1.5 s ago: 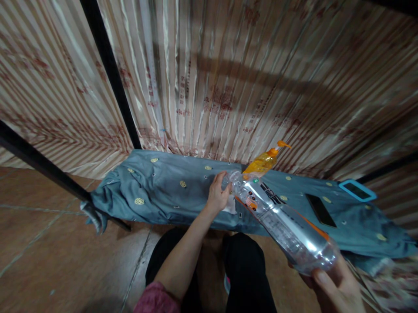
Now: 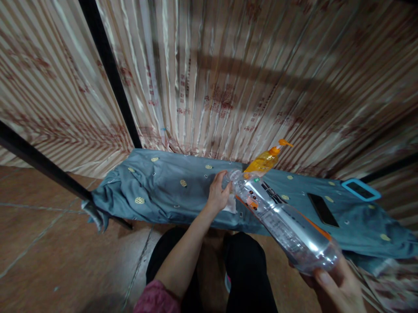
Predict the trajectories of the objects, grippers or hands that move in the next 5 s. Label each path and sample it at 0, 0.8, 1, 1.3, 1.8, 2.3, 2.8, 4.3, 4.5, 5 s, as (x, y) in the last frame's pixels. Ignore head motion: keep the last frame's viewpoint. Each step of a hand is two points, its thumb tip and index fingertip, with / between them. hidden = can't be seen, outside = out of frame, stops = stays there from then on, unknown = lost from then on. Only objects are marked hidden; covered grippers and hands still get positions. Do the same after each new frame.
right hand: (310, 256)/(312, 233) (311, 257)/(314, 234) (310, 256)/(315, 234) (312, 258)/(314, 236) (312, 257)/(312, 236) (313, 257)/(313, 237) (311, 258)/(313, 236) (311, 257)/(317, 236) (313, 256)/(322, 237) (311, 256)/(317, 237)

